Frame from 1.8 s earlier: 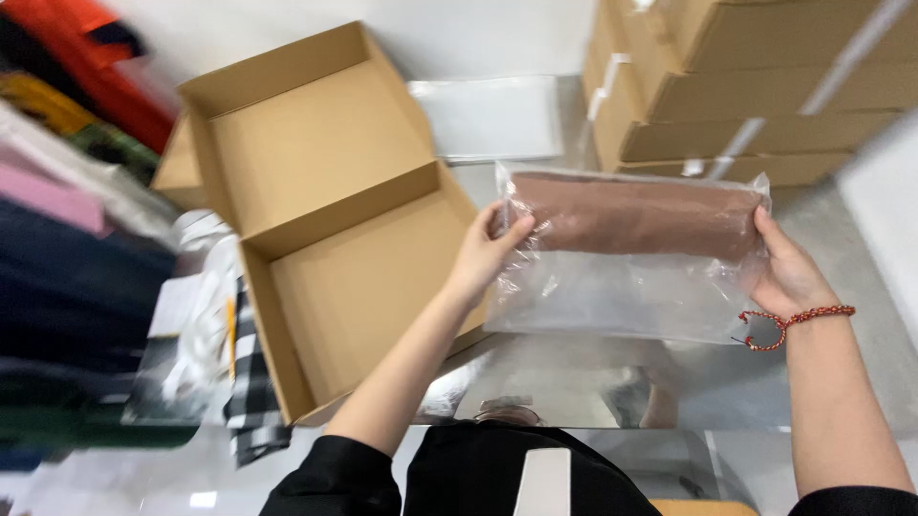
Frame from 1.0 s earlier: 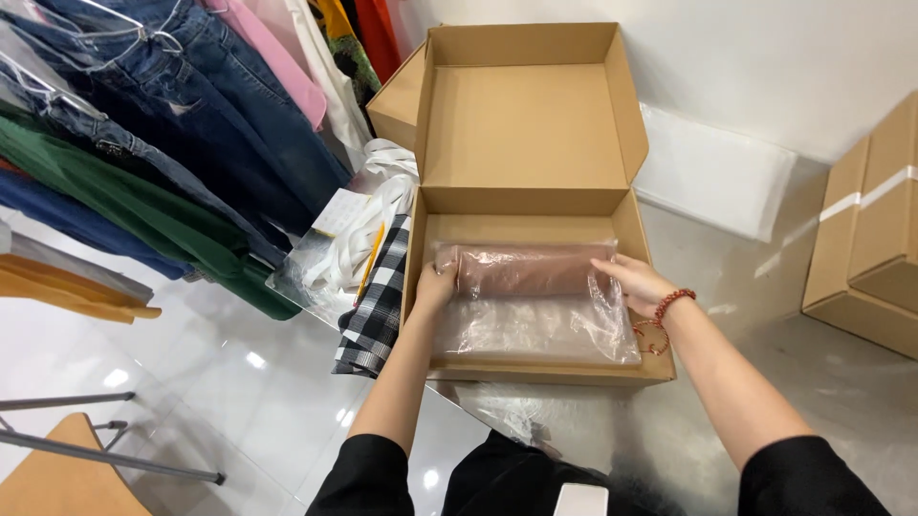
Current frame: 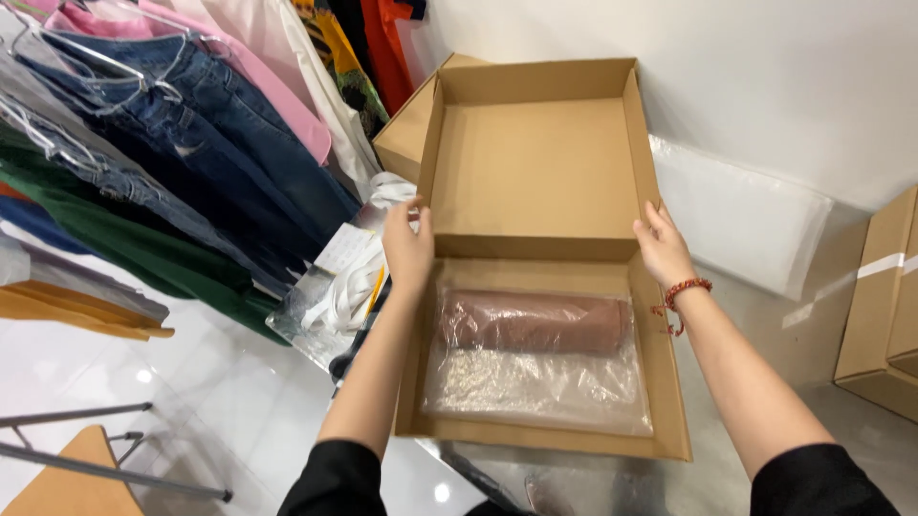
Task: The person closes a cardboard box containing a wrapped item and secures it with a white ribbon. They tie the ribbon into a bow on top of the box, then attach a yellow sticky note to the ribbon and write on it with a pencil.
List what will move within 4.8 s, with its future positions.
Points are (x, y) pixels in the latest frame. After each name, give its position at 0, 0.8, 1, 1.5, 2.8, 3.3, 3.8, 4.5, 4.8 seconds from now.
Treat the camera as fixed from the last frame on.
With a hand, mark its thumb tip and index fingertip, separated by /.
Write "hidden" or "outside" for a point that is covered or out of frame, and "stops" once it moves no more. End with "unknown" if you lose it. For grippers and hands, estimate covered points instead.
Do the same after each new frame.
brown cardboard mailer box: (538, 265) (535, 255) (535, 262) (543, 320) (536, 388) (539, 370) (545, 387) (684, 465) outside
left hand: (425, 210)/(419, 198) (403, 206)/(402, 201) (411, 231)/(405, 218) (410, 284)/(409, 253) (412, 350)/(403, 316) (420, 360)/(409, 335) (419, 366)/(418, 348) (477, 351)/(481, 357) (529, 349)/(520, 372)
right hand: (634, 221)/(648, 202) (634, 241)/(646, 223) (664, 246)/(657, 261) (725, 224)/(743, 211) (743, 462)/(699, 440) (699, 461)/(667, 396) (695, 429)/(686, 386) outside outside

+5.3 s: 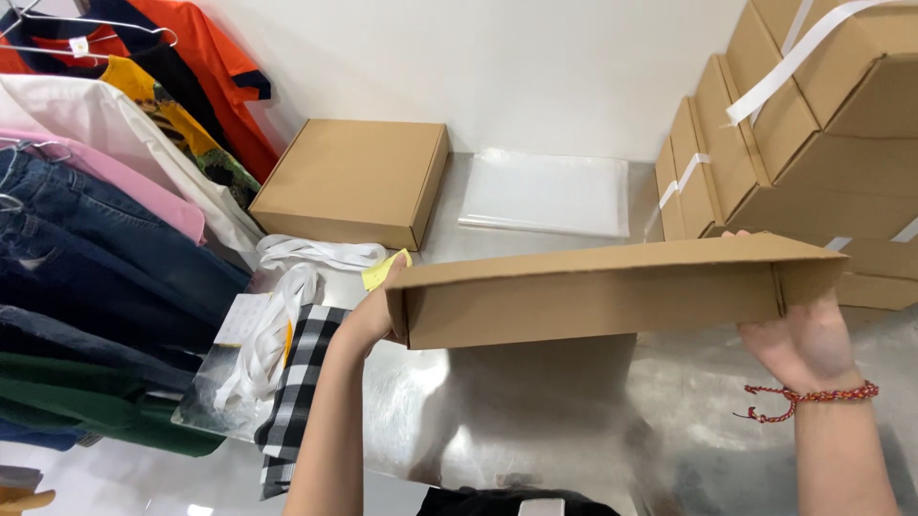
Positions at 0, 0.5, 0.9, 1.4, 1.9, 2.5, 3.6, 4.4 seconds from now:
brown cardboard mailer box: (602, 294) (587, 242) (576, 241) (572, 237) (575, 239) (577, 238) (586, 371) (561, 317)
left hand: (406, 251)/(430, 282) (370, 221)/(403, 189) (433, 242)/(414, 219) (427, 246)/(417, 217) (426, 245)/(415, 212) (427, 253)/(409, 201) (407, 361)/(417, 324) (325, 376)/(332, 364)
right hand: (821, 254)/(750, 233) (768, 232)/(755, 214) (718, 217)/(729, 199) (720, 215)/(723, 186) (725, 219)/(733, 188) (751, 232)/(737, 178) (719, 327)/(690, 313) (652, 312)/(655, 291)

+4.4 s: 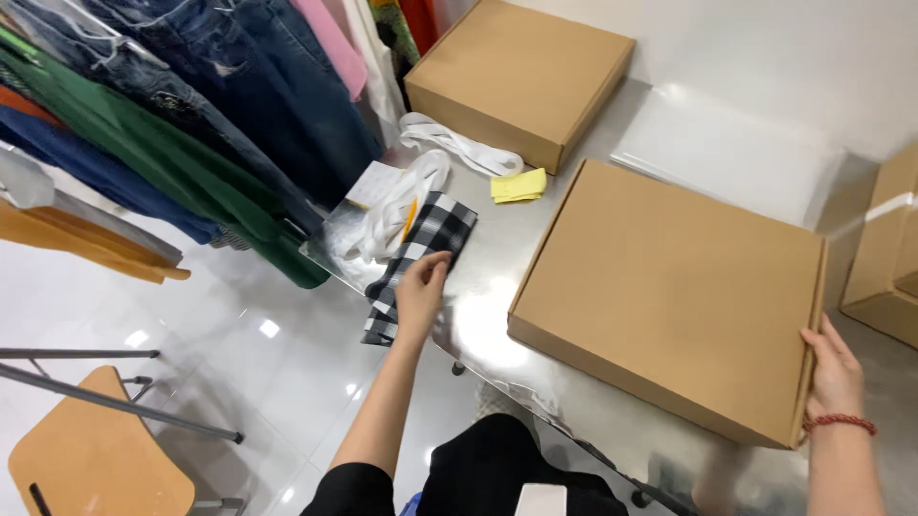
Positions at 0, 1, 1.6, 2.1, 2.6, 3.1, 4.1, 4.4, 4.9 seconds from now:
brown cardboard mailer box: (674, 298) (647, 284) stops
white ribbon: (387, 218) (387, 218) (389, 204) (381, 88) (465, 87) (446, 103) (620, 215) (623, 278) (636, 346)
left hand: (443, 264)/(450, 255) (372, 231)/(369, 233) (335, 219)/(334, 220) (375, 231)/(352, 214) (410, 101)/(432, 125) (410, 85)/(429, 73) (536, 380)/(579, 359) (542, 271)/(556, 221) (572, 327)/(614, 257)
right hand: (802, 332)/(816, 312) (417, 249)/(408, 239) (383, 171)/(390, 173) outside/(359, 8) (465, 33)/(501, 0) (453, 99)/(445, 64) (730, 50)/(688, 28) (623, 163)/(588, 152) (634, 296)/(595, 274)

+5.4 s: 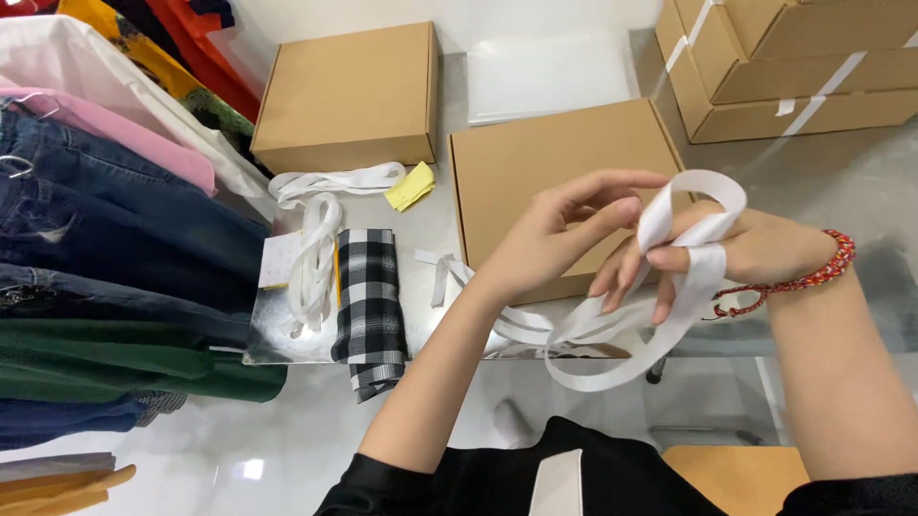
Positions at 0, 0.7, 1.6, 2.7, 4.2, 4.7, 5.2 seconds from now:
white ribbon: (660, 280) outside (897, 299) (700, 262) (563, 174) (563, 187) (570, 192)
left hand: (633, 203)/(663, 187) outside outside (637, 292)/(628, 307) (447, 179)/(430, 194) (444, 194)/(448, 211) (448, 214)/(454, 232)
right hand: (648, 261)/(624, 300) outside (845, 368)/(819, 357) (785, 231)/(803, 247) (678, 158)/(675, 169) (678, 170)/(676, 179) (680, 172)/(681, 183)

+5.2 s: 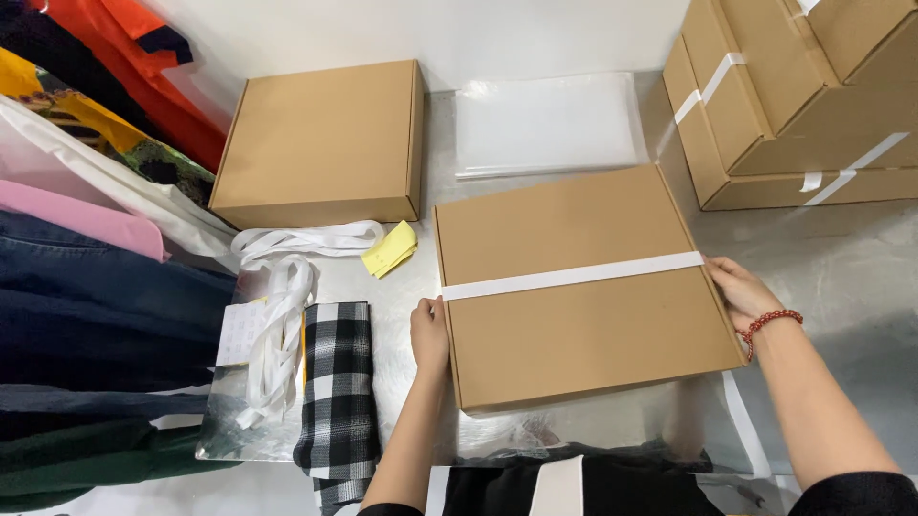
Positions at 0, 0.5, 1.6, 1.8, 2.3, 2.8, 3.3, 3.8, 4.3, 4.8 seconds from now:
brown cardboard mailer box: (578, 284) (599, 322) (600, 190) stops
white ribbon: (574, 275) (588, 288) (460, 302) (486, 298) (532, 274) (611, 277) (617, 285) (594, 291) (596, 296) (587, 298)
left hand: (437, 298)/(443, 316) (438, 320)/(449, 332) (442, 262)/(449, 251) (465, 271)/(472, 260) (536, 270)/(538, 259) (632, 255)/(630, 279) (639, 269)/(632, 297) (617, 283)/(622, 279) (603, 282)/(610, 288) (579, 314)/(578, 302)
right hand: (699, 257)/(698, 267) (735, 292)/(720, 291) (702, 243)/(703, 243) (708, 245)/(712, 255) (676, 264)/(670, 258) (595, 283)/(593, 274) (594, 316)/(589, 309) (551, 266)/(550, 266) (556, 272)/(578, 276) (598, 295)/(610, 303)

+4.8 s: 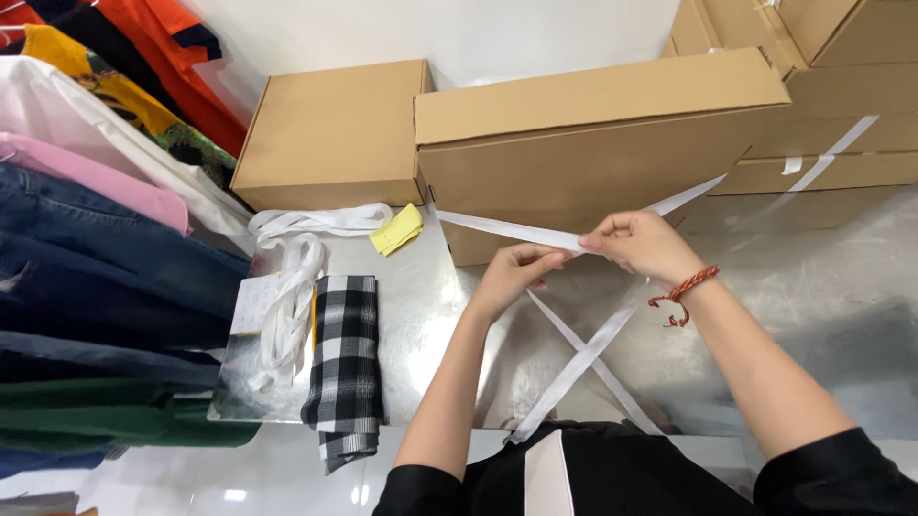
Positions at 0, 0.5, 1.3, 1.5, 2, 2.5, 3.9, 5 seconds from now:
white ribbon: (574, 244) (564, 250) (567, 242) (560, 248) (559, 251) (579, 227) (571, 196) (576, 214)
left hand: (566, 256)/(567, 250) (522, 276)/(527, 270) outside outside (575, 209)/(562, 190) (603, 133)/(579, 133) (584, 69)/(591, 59) (610, 163)/(590, 74)
right hand: (584, 240)/(595, 250) (578, 239)/(582, 251) (578, 252)/(583, 272) (578, 246)/(607, 269) (594, 246)/(593, 252) (589, 240)/(584, 242) (559, 243)/(552, 244) (559, 276)/(556, 287)

